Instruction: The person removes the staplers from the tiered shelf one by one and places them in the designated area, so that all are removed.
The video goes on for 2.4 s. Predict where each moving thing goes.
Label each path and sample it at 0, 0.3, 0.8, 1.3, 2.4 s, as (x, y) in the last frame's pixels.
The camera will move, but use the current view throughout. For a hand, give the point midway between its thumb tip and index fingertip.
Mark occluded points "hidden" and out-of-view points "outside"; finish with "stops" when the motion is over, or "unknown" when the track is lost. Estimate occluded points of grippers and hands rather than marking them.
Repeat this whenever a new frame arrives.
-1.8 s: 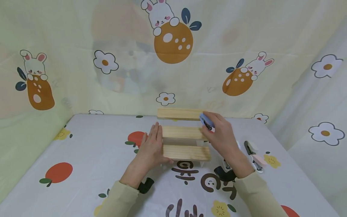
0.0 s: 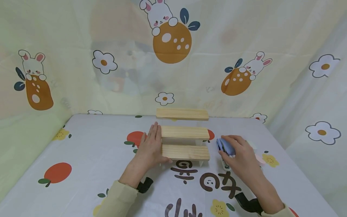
small blue stapler: (227, 147) (230, 152) (233, 161) (233, 172) (230, 179)
right hand: (224, 143) (227, 148) (231, 157) (230, 167) (229, 177)

